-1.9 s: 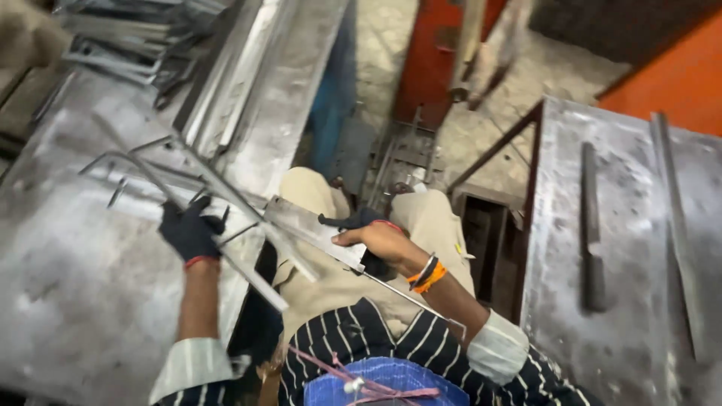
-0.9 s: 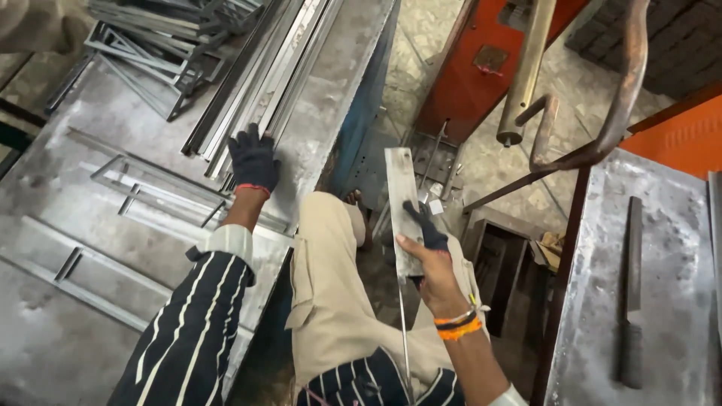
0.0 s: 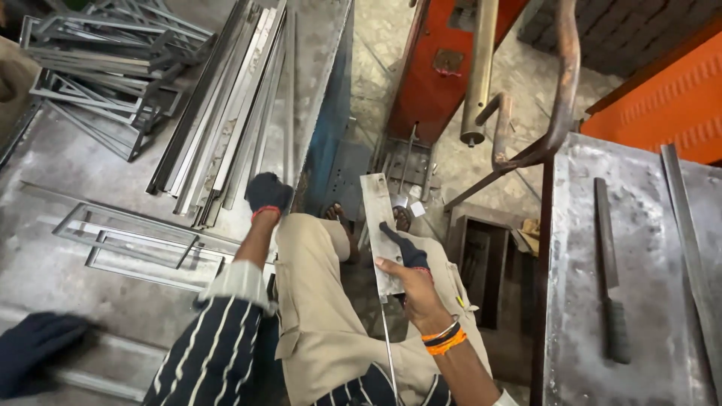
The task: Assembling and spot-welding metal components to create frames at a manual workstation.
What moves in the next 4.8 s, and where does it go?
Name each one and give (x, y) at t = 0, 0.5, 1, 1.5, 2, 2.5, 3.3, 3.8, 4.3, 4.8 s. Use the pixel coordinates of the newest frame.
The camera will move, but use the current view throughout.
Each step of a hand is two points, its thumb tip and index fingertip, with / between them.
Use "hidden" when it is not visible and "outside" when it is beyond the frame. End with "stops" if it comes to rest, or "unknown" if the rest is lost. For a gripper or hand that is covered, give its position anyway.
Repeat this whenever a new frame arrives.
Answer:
flat metal jig plate with rod: (381, 233) (389, 241) (392, 189) (402, 160) (331, 212) (292, 230) (339, 213) (347, 212) (426, 229) (518, 239)
long metal angle strip: (290, 101) (311, 189) (366, 134) (388, 187) (328, 234) (294, 251) (341, 237) (340, 234) (416, 244) (505, 256)
metal frame with rail and crossbars: (133, 229) (133, 229) (133, 229) (133, 229) (133, 229) (133, 229) (127, 246) (275, 199) (388, 224) (503, 239)
left hand: (282, 190)/(278, 190) (320, 202)/(333, 212) (374, 228)/(375, 224) (375, 255)/(377, 237) (302, 190)/(324, 189) (245, 202)/(256, 217) (147, 227)/(154, 222) (251, 145)/(223, 110) (362, 169)/(351, 130) (482, 166)/(478, 112)
right hand: (383, 262)/(378, 253) (389, 261)/(388, 237) (388, 231)/(391, 224) (402, 222)/(388, 209) (361, 266)/(352, 263) (335, 256)/(319, 285) (378, 250)/(366, 260) (372, 266)/(341, 283) (446, 293)/(432, 261) (510, 327)/(476, 316)

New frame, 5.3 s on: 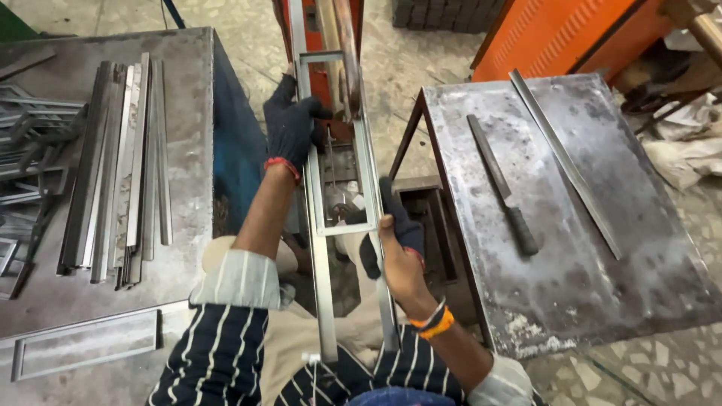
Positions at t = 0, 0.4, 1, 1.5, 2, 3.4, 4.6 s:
flat metal jig plate with rod: (375, 180) (376, 186) (359, 140) hidden hidden (316, 172) (190, 226)
long metal angle strip: (368, 180) (370, 187) (352, 141) (352, 113) (357, 105) (313, 188) outside
metal frame with rail and crossbars: (336, 147) (337, 162) (317, 109) (318, 82) (323, 74) (281, 179) outside
left hand: (317, 102)/(302, 57) (316, 118)/(313, 92) (310, 133)/(304, 108) (309, 104)/(304, 73) (312, 101)/(310, 72) (270, 217)/(254, 185) (84, 341)/(71, 342)
right hand: (385, 216)/(377, 199) (388, 244)/(373, 260) (366, 171)/(365, 146) (367, 133)/(361, 156) (368, 137)/(366, 148) (328, 245)/(318, 228) (219, 268)/(211, 256)

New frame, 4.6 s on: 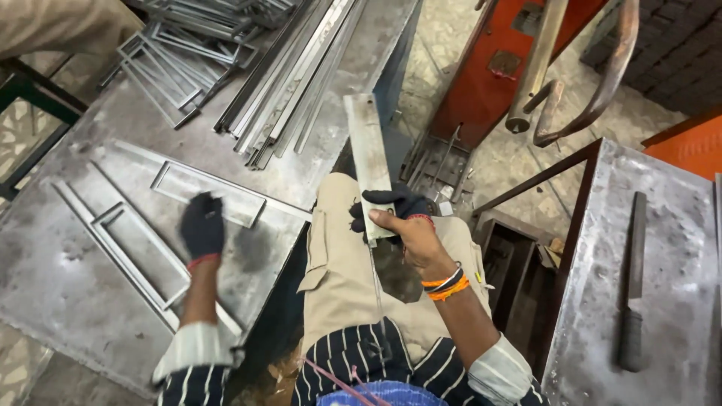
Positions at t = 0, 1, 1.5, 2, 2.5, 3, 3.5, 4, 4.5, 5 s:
flat metal jig plate with rod: (369, 166) (413, 216) (418, 199) (452, 159) (488, 114) (399, 166) (362, 181) (381, 187) (380, 192) (390, 173)
long metal angle strip: (332, 73) (344, 145) (378, 121) (463, 104) (485, 149) (402, 182) (371, 194) (381, 197) (384, 206) (393, 195)
metal frame with rail and crossbars: hidden hidden hidden hidden (216, 155) (216, 155) (216, 155) (206, 151) (197, 178) (186, 49)
left hand: (220, 200)/(211, 195) (305, 211)/(297, 202) (375, 153)/(377, 158) (428, 174)/(433, 177) (440, 233)/(439, 226) (381, 143)/(394, 141) (331, 146)/(338, 169) (229, 171)/(238, 149) (221, 181)/(227, 179) (165, 45)/(138, 15)
right hand: (372, 215)/(367, 200) (409, 254)/(407, 233) (413, 228)/(414, 213) (445, 203)/(442, 199) (478, 151)/(472, 165) (402, 216)/(399, 208) (393, 218)/(369, 234) (410, 224)/(384, 246) (408, 229)/(385, 245) (416, 223)/(398, 235)

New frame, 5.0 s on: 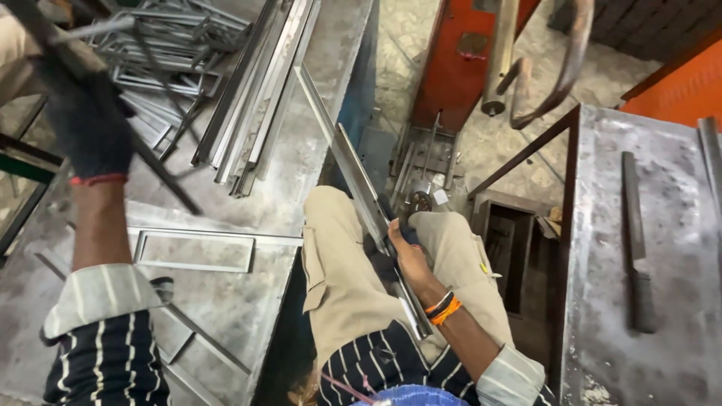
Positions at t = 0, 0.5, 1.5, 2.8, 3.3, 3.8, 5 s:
flat metal jig plate with rod: (361, 178) (394, 175) (528, 178) (536, 179) hidden hidden hidden
long metal angle strip: (360, 203) (389, 184) (511, 207) (527, 176) (527, 124) (524, 122) (479, 213)
metal frame with rail and crossbars: (118, 96) (364, 169) (568, 201) (624, 134) (582, 71) (568, 68) (511, 224)
left hand: (105, 93)/(69, 68) (332, 105)/(310, 65) (485, 167)/(482, 126) (483, 155)/(485, 145) (493, 94)/(496, 80) (489, 96)/(494, 77) (430, 225)/(433, 194)
right hand: (396, 223)/(381, 238) (419, 235)/(408, 229) (519, 264)/(493, 252) (538, 215)/(529, 182) (542, 135)/(507, 158) (534, 145)/(512, 148) (463, 280)/(449, 262)

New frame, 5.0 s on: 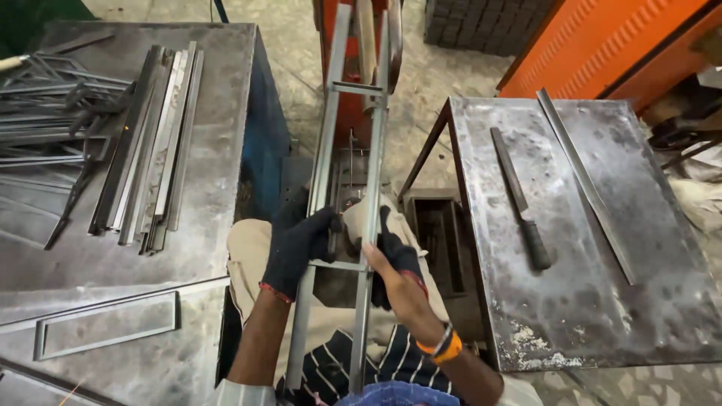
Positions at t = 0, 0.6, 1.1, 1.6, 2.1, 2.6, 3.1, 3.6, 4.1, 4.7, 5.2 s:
flat metal jig plate with rod: hidden (269, 184) (266, 226) (269, 220) (320, 214) (320, 223) (328, 209) (331, 140) (333, 129) (284, 188) (272, 198)
long metal angle strip: (373, 192) (276, 206) (137, 237) (79, 370) hidden hidden hidden hidden hidden hidden hidden
metal frame with rail and crossbars: (347, 175) (246, 201) (92, 250) (49, 394) hidden hidden hidden hidden hidden hidden hidden
long metal angle strip: hidden hidden hidden hidden (185, 127) (211, 186) (242, 139) (310, 94) (329, 155) (280, 201) (273, 214)
left hand: (327, 211)/(326, 184) (247, 227)/(236, 208) (116, 265)/(105, 258) (60, 375)/(24, 394) (176, 216)/(169, 218) (213, 265)/(236, 265) (269, 178)/(280, 189) (326, 192)/(333, 201) (306, 199)/(314, 198) (248, 163)/(268, 156) (235, 175)/(253, 170)
right hand: (373, 252)/(363, 243) (290, 231)/(300, 230) (288, 242)/(297, 257) (285, 244)/(274, 237) (335, 241)/(331, 234) (339, 250)/(334, 250) (328, 226)/(332, 209) (334, 178)/(337, 168) (343, 179)/(336, 176) (331, 216)/(313, 228) (320, 235)/(310, 247)

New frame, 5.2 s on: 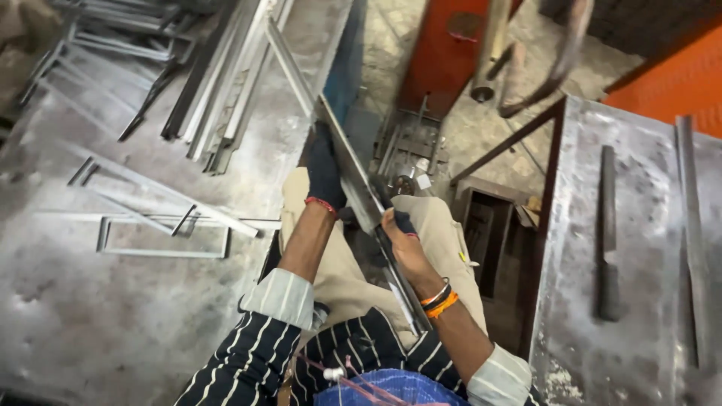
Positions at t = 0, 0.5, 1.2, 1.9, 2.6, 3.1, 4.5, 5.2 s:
flat metal jig plate with rod: (347, 164) (353, 176) (369, 166) (398, 157) (451, 171) (529, 178) hidden hidden
long metal angle strip: (344, 180) (354, 200) (367, 191) (392, 174) (440, 194) (510, 207) (523, 171) (533, 114)
metal frame with rail and crossbars: (138, 192) (141, 180) (85, 123) (367, 146) (429, 182) (572, 221) (593, 125) (583, 44)
left hand: (316, 128)/(334, 126) (195, 188)/(199, 182) (62, 102)/(65, 106) (328, 82)/(322, 53) (386, 83)/(390, 79) (481, 162)/(482, 123) (474, 146)/(479, 123) (494, 69)/(499, 49)
right hand: (388, 218)/(371, 226) (387, 216)/(374, 232) (402, 210)/(389, 227) (420, 218)/(404, 201) (468, 243)/(449, 215) (518, 270)/(496, 239) (519, 219)/(526, 181) (538, 130)/(541, 105)

